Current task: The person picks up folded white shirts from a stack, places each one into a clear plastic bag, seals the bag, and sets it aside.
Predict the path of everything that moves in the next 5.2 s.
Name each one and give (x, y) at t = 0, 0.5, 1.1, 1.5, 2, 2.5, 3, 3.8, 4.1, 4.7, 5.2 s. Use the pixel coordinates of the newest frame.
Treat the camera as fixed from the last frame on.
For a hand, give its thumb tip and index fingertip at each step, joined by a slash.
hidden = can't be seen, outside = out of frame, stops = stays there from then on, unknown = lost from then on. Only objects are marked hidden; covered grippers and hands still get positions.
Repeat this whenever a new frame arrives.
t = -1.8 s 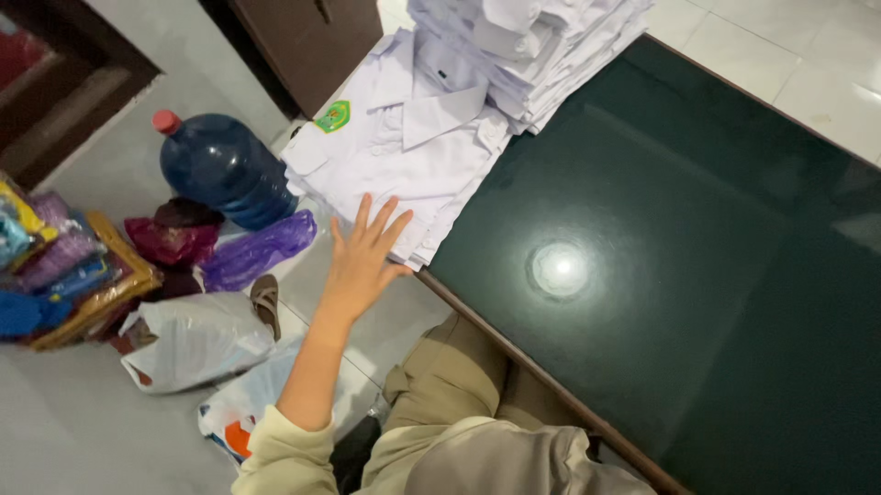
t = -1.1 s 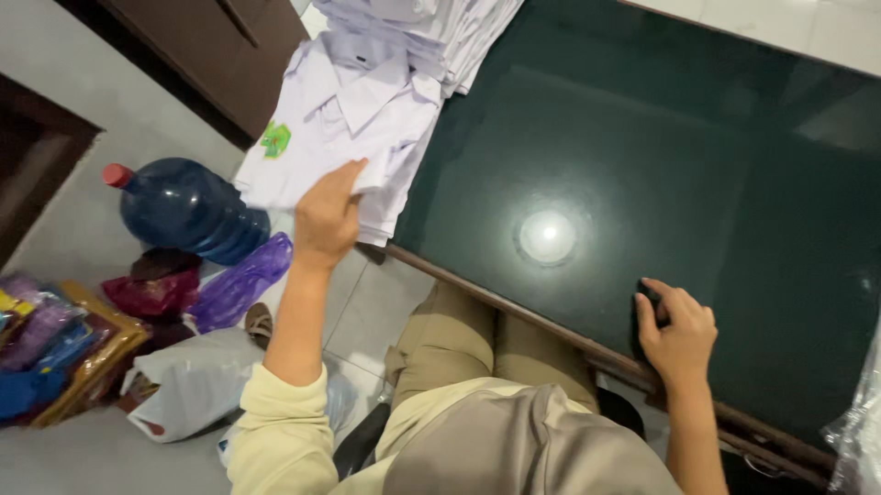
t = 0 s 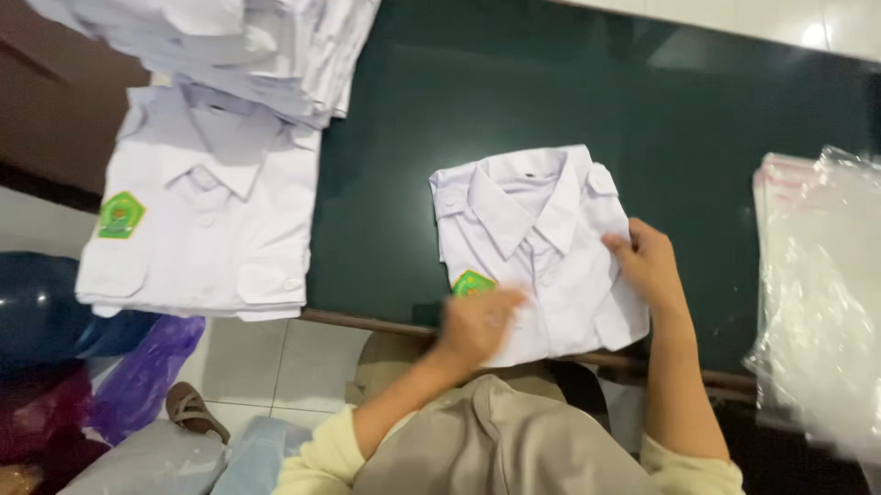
folded white shirt with green badge: (537, 254) (533, 255) (544, 262) (548, 259) (549, 260) (551, 261) (561, 259) (541, 258) stops
left hand: (512, 311)/(525, 305) (477, 240)/(449, 238) (469, 253)/(468, 277) (438, 213)/(442, 199) (441, 216)/(448, 204) (437, 215)/(443, 216) (458, 222)/(441, 221) (468, 235)/(445, 224) (468, 230)/(455, 216) (458, 229)/(456, 205) (458, 233)/(451, 203)
right hand: (609, 247)/(615, 247) (596, 228)/(618, 217) (468, 324)/(481, 256) (469, 278)/(488, 260) (489, 265)/(493, 266) (487, 284)/(492, 277) (518, 303)/(507, 261) (576, 183)/(606, 182) (595, 180)/(607, 189) (584, 175)/(588, 158) (585, 185)/(571, 194)

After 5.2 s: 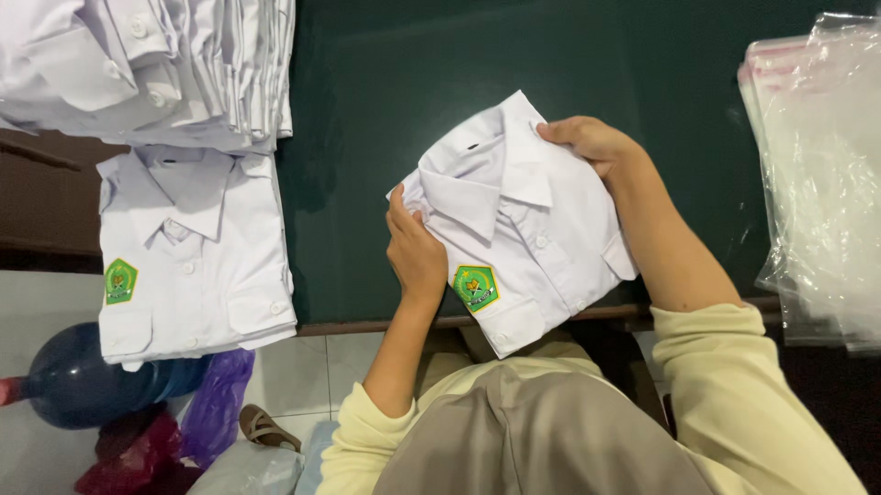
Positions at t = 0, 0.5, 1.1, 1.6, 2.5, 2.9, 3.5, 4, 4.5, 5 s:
folded white shirt with green badge: (511, 223) (511, 222) (517, 211) (516, 212) (521, 213) (523, 212) (530, 202) (543, 177) stops
clear plastic bag: (829, 165) (829, 165) (829, 165) (829, 165) (829, 165) (829, 165) (829, 165) (829, 165) outside (776, 113)
left hand: (414, 221)/(400, 193) (420, 216)/(402, 189) (421, 215)/(398, 181) (514, 253)/(470, 192) (473, 253)/(445, 206) (457, 246)/(445, 208) (504, 279)/(458, 204) (445, 261)/(439, 230) (436, 263)/(437, 242) (434, 260)/(437, 243)
right hand: (539, 137)/(530, 149) (539, 133)/(561, 144) (574, 122)/(601, 117) (574, 215)/(614, 170) (501, 349)/(477, 306) (522, 346)/(509, 332) (534, 284)/(560, 194) (839, 192)/(858, 191) outside (794, 171)/(798, 177)

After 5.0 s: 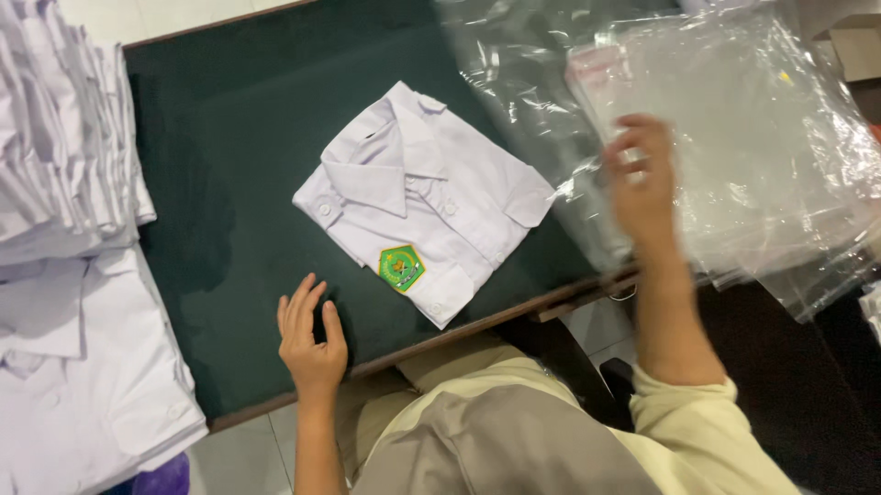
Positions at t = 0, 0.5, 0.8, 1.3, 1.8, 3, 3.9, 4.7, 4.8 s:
clear plastic bag: (564, 117) (296, 222) (304, 242) (289, 241) (282, 251) (149, 204) (224, 253) (216, 287) (221, 289)
left hand: (329, 311)/(327, 294) (368, 310)/(352, 290) (328, 324)/(237, 337) (417, 318)/(410, 287) (398, 306)/(399, 296) (240, 414)/(209, 381) (369, 372)/(350, 333) (368, 339)/(370, 305) (363, 342)/(368, 300)
right hand: (605, 157)/(609, 161) (379, 290)/(389, 278) (456, 307)/(445, 251) (451, 263)/(449, 268) (444, 254)/(447, 253) (391, 247)/(399, 278) (405, 274)/(392, 275) (454, 209)/(507, 146) (474, 212)/(510, 177)

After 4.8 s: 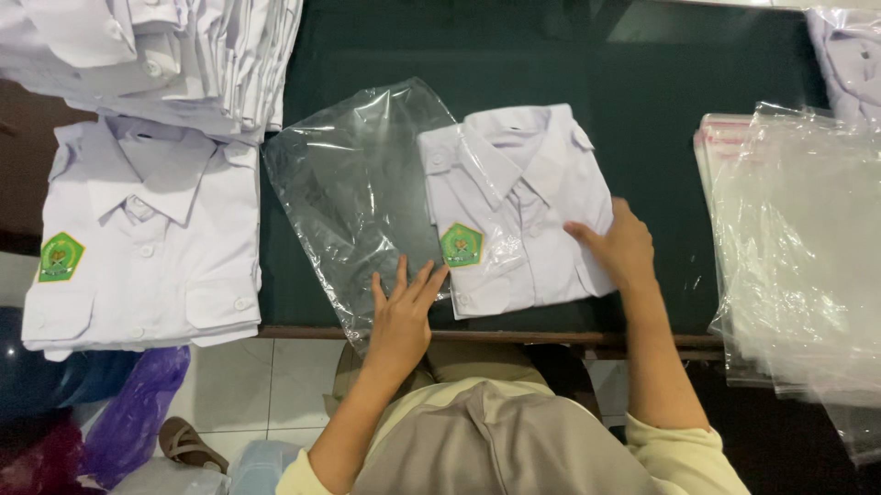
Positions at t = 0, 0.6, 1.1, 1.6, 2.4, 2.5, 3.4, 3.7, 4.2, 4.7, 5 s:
folded white shirt with green badge: (518, 212) (588, 257) (612, 295) (615, 308) (630, 298) (639, 302) (575, 297) (587, 295) (649, 314) (657, 331) (601, 355)
clear plastic bag: (385, 206) (440, 196) (440, 196) (440, 196) (440, 196) (440, 196) (440, 196) (440, 196) (409, 210) (455, 206) (479, 204)
left hand: (428, 310)/(449, 273) (492, 297)/(495, 258) (569, 286)/(520, 243) (594, 294)/(540, 250) (633, 322)/(598, 320) (645, 341)/(605, 309) (580, 291)/(538, 227) (606, 296)/(555, 222) (420, 351)/(447, 316) (463, 302)/(474, 275) (498, 276)/(504, 261)
right hand: (569, 232)/(613, 213) (643, 224)/(691, 207) (646, 285)/(685, 294) (638, 304)/(682, 317) (571, 380)/(625, 330) (581, 362)/(635, 333) (577, 336)/(586, 305) (566, 340)/(584, 343) (669, 305)/(661, 311) (681, 335)/(673, 315) (557, 358)/(604, 298)

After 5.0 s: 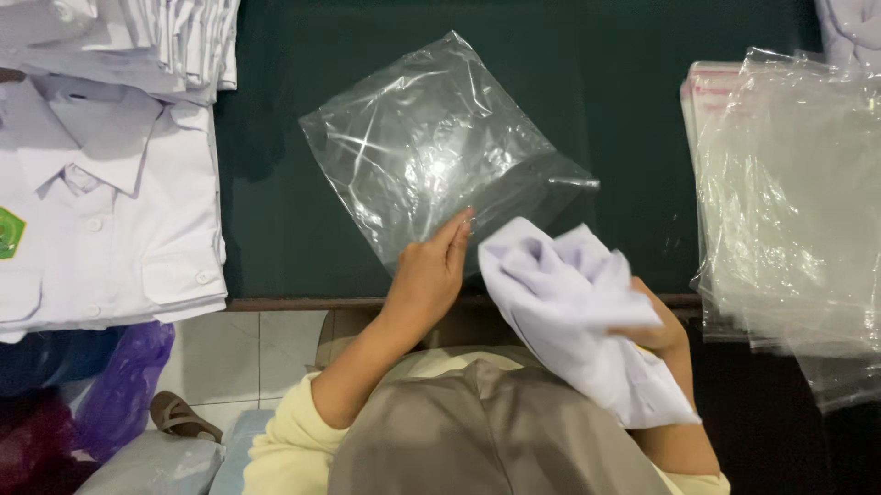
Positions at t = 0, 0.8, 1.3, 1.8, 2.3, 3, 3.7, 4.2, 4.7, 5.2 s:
folded white shirt with green badge: (581, 316) (541, 236) (551, 238) (584, 249) (640, 224) (588, 188) (582, 195) (582, 203) (560, 212) (543, 223)
clear plastic bag: (440, 158) (496, 152) (555, 173) (603, 205) (658, 220) (597, 196) (596, 198) (584, 203) (559, 209) (544, 221)
left hand: (470, 238)/(477, 223) (578, 306)/(588, 276) (612, 356)/(630, 344) (569, 268)/(507, 181) (605, 367)/(572, 256) (515, 277)/(507, 240) (538, 254)/(527, 238) (541, 259)/(528, 241) (530, 282)/(518, 251) (518, 283)/(502, 261)
right hand: (535, 320)/(585, 259) (549, 279)/(557, 266) (558, 276)/(569, 271) (597, 246)/(595, 245) (630, 216)/(618, 214) (578, 191)/(597, 184) (617, 153)/(656, 133) (582, 197)/(630, 154) (542, 234)/(577, 173) (520, 294)/(527, 224)

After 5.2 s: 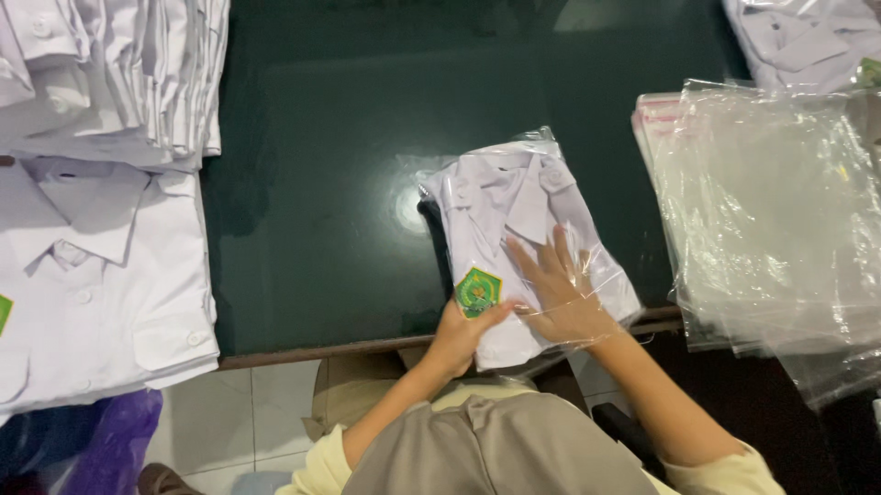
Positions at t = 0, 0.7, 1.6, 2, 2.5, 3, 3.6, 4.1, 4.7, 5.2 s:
folded white shirt with green badge: (526, 252) (524, 175) (496, 192) (494, 192) (492, 193) (479, 182) (477, 192) (487, 214) (537, 176) (452, 198)
clear plastic bag: (526, 250) (516, 173) (493, 190) (492, 190) (489, 194) (477, 190) (475, 203) (487, 227) (529, 190) (456, 211)
left hand: (509, 311)/(492, 291) (583, 324)/(590, 247) (459, 315)/(435, 266) (461, 318)/(420, 276) (455, 324)/(421, 278) (454, 323)/(415, 282) (427, 302)/(396, 264) (410, 314)/(403, 279) (319, 194)/(324, 166) (407, 339)/(385, 309)
right hand: (512, 321)/(511, 254) (583, 265)/(558, 252) (524, 296)/(528, 259) (472, 299)/(462, 289) (467, 303)/(452, 289) (439, 274)/(435, 275) (551, 295)/(581, 265) (618, 290)/(627, 296) (827, 174)/(795, 170) (603, 293)/(591, 283)

